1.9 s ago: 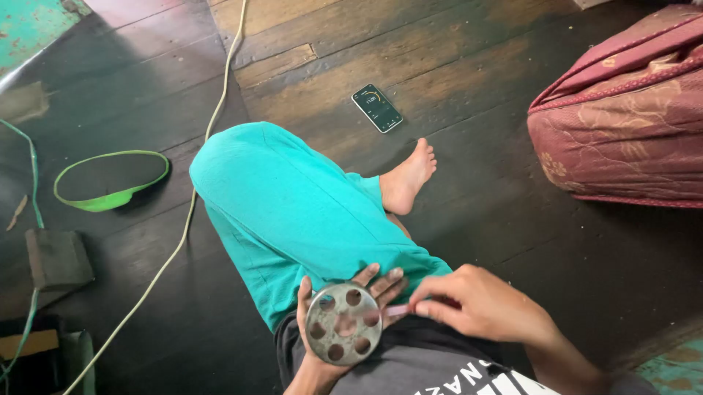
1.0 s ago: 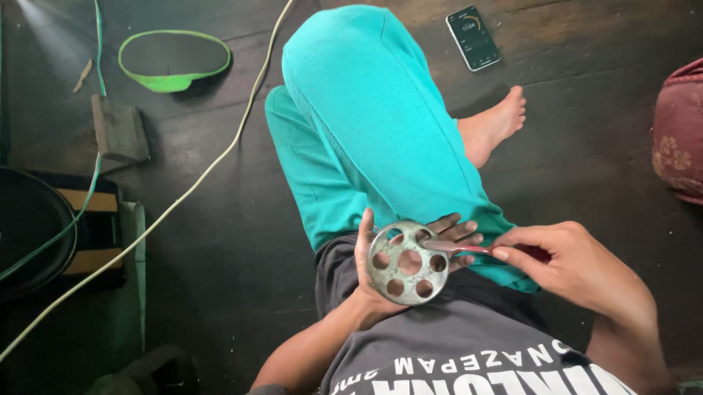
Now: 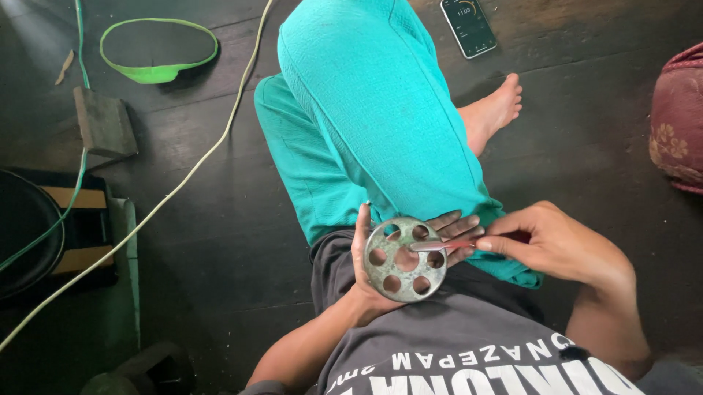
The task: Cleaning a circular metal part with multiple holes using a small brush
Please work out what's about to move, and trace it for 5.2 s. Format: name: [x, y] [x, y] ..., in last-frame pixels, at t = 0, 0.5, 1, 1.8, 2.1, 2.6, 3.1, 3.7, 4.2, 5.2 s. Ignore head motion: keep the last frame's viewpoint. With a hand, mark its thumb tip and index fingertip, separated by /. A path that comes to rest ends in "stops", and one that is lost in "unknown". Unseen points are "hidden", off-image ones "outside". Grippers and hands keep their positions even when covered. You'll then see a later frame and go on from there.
small red toothbrush: [469, 244] [472, 241] [484, 240] [454, 243] [451, 244] [478, 244] [505, 247] [494, 244] [505, 249] [505, 257]
left hand: [364, 201]/[460, 211] [365, 199]/[459, 213] [363, 200]/[459, 213] [367, 204]/[450, 204] [369, 205]/[454, 210] [363, 198]/[459, 209] [361, 196]/[460, 211] [370, 198]/[458, 211] [377, 209]/[460, 214] [381, 216]/[460, 214]
right hand: [487, 245]/[509, 261] [491, 244]/[509, 259] [503, 243]/[506, 253] [472, 245]/[488, 258] [468, 250]/[480, 261] [499, 249]/[520, 268] [525, 253]/[535, 268] [513, 247]/[516, 260] [529, 256]/[520, 257] [528, 267]/[514, 261]

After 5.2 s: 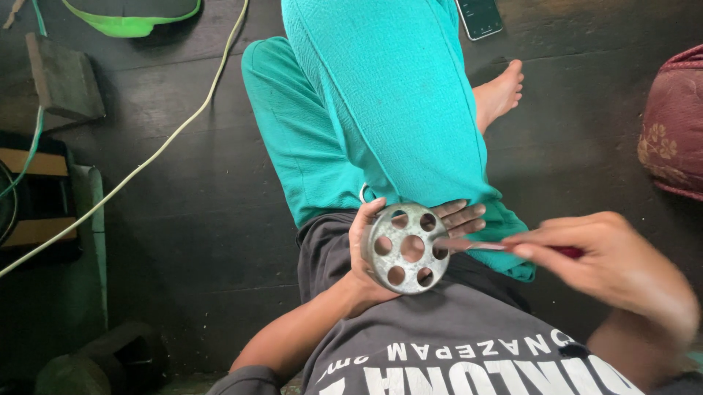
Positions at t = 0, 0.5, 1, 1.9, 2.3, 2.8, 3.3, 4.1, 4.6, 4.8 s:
small red toothbrush: [505, 247] [488, 245] [472, 236] [474, 236] [472, 236] [484, 239] [474, 241] [477, 242] [479, 234] [467, 251]
left hand: [384, 196]/[465, 200] [382, 194]/[464, 201] [386, 191]/[468, 200] [382, 187]/[464, 203] [377, 186]/[463, 206] [378, 188]/[465, 208] [385, 189]/[470, 209] [385, 189]/[472, 210] [380, 189]/[471, 213] [375, 184]/[469, 206]
right hand: [529, 259]/[514, 252] [507, 251]/[498, 247] [493, 241]/[483, 240] [496, 241]/[507, 252] [492, 241]/[508, 255] [506, 244]/[507, 253] [497, 247]/[520, 259] [502, 248]/[524, 258] [500, 240]/[518, 256] [491, 257]/[495, 267]

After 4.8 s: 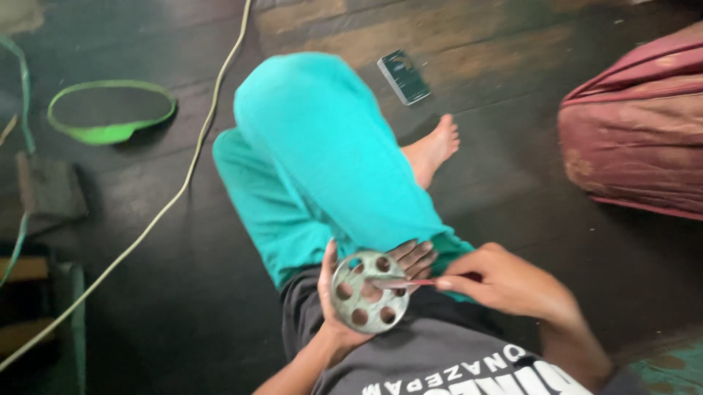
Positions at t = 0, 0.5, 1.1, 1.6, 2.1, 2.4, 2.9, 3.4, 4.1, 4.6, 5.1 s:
small red toothbrush: [426, 282] [435, 273] [439, 276] [440, 277] [438, 271] [439, 259] [440, 259] [438, 268] [437, 263] stops
right hand: [445, 284]/[453, 293] [451, 276]/[461, 287] [454, 278]/[460, 285] [456, 279]/[459, 286] [453, 274]/[464, 284] [451, 262]/[465, 274] [454, 262]/[473, 273] [453, 270]/[463, 275] [451, 266]/[460, 274] [449, 266]/[464, 273] [451, 262]/[455, 268]

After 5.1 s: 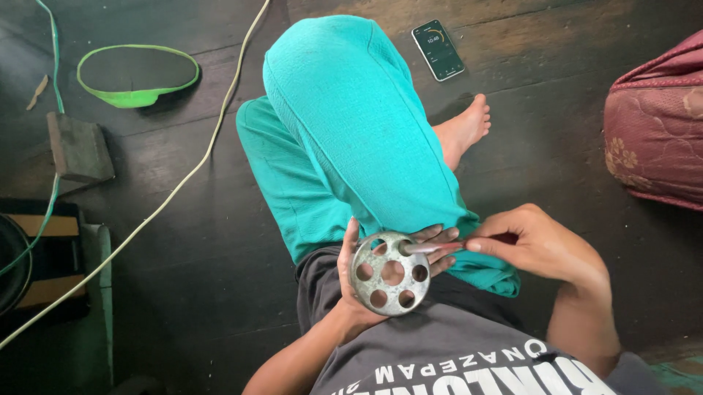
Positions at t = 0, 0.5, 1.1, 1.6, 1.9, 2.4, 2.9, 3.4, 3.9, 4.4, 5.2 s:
round metal part with holes: [390, 273] [389, 272] [389, 274] [388, 273] [389, 275] [388, 274] [392, 274] [394, 277] [389, 277] [376, 285] [343, 222]
small red toothbrush: [458, 245] [468, 249] [474, 253] [454, 257] [474, 253] [453, 252] [442, 257] [461, 253] [434, 252] [430, 256] [415, 212]
left hand: [356, 215]/[441, 227] [356, 213]/[437, 222] [354, 216]/[440, 227] [353, 216]/[440, 225] [353, 216]/[439, 227] [353, 216]/[438, 227] [358, 217]/[443, 226] [360, 216]/[443, 228] [357, 219]/[439, 228] [338, 229]/[421, 217] [294, 190]/[365, 146]
right hand: [476, 248]/[479, 254] [481, 255]/[482, 261] [493, 255]/[492, 261] [470, 260]/[492, 269] [491, 255]/[503, 269] [470, 256]/[493, 270] [460, 261]/[478, 272] [481, 258]/[508, 268] [450, 256]/[481, 271] [450, 266]/[452, 264] [434, 221]/[425, 217]

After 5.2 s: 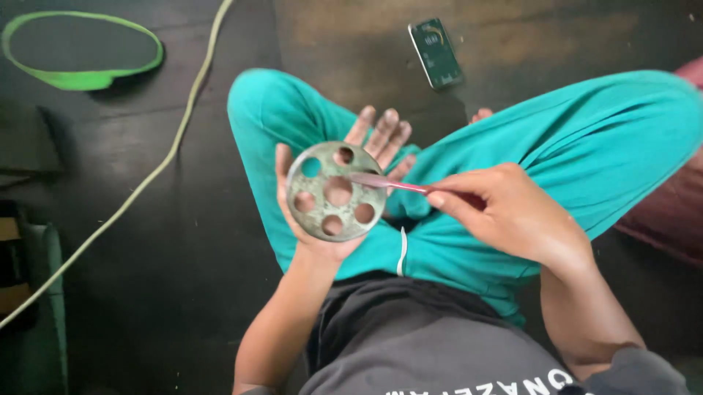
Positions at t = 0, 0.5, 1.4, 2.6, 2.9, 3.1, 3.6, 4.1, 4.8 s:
round metal part with holes: [336, 191] [325, 189] [314, 215] [332, 235] [332, 226] [333, 227] [344, 227] [337, 223] [338, 224]
small red toothbrush: [418, 189] [409, 169] [415, 186] [397, 206] [395, 212] [394, 212] [406, 217] [413, 227] [405, 220]
left hand: [284, 147]/[371, 106] [261, 143]/[351, 100] [237, 177]/[329, 106] [292, 190]/[353, 165] [301, 182]/[362, 165] [301, 182]/[366, 165] [321, 171]/[397, 181] [321, 172]/[391, 176] [324, 177]/[393, 176]
right hand: [439, 202]/[428, 195] [431, 184]/[426, 175] [445, 201]/[426, 183] [424, 215]/[415, 209] [418, 224]/[412, 220] [416, 226]/[411, 222] [429, 232]/[426, 225] [427, 234]/[420, 228] [426, 230]/[420, 229]

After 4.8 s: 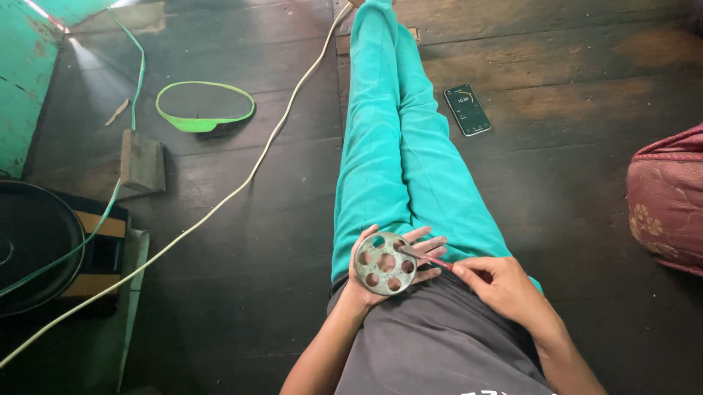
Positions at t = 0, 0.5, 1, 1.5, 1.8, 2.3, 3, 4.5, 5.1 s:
round metal part with holes: [386, 263] [383, 265] [382, 266] [382, 268] [382, 267] [381, 267] [378, 270] [373, 274] [369, 272]
left hand: [375, 225]/[429, 225] [372, 228]/[426, 228] [371, 228]/[422, 226] [372, 230]/[422, 227] [372, 231]/[422, 227] [373, 232]/[422, 227] [372, 235]/[421, 229] [365, 238]/[413, 232] [364, 235]/[411, 231]
right hand: [460, 271]/[455, 272] [459, 273]/[454, 275] [458, 274]/[453, 279] [457, 272]/[453, 275] [453, 280]/[448, 282] [452, 280]/[462, 291] [454, 277]/[454, 283] [451, 276]/[450, 278] [446, 272]/[449, 276]

